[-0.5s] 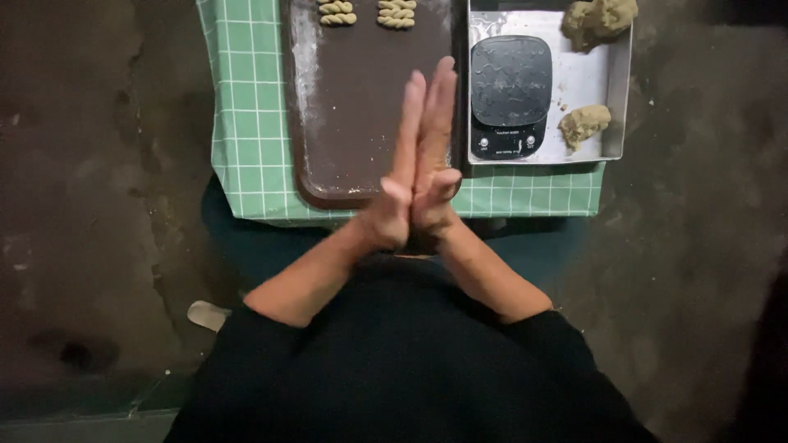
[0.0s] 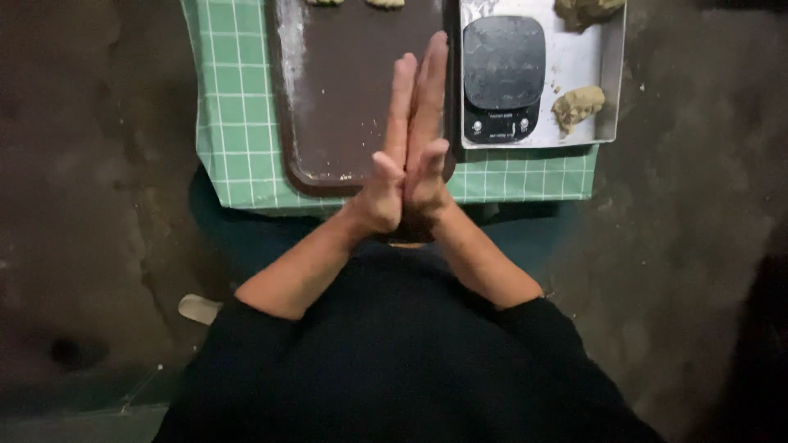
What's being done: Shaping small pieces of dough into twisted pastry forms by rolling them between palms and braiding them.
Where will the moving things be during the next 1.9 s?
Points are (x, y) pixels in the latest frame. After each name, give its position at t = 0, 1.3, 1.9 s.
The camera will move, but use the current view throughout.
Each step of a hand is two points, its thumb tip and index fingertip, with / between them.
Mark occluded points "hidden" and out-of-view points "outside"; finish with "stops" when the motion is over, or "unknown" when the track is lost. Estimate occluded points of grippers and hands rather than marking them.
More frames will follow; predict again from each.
left hand: (384, 151)/(387, 62) (372, 84)/(401, 70) (402, 139)/(390, 92)
right hand: (432, 167)/(430, 73) (463, 126)/(441, 90) (420, 149)/(433, 113)

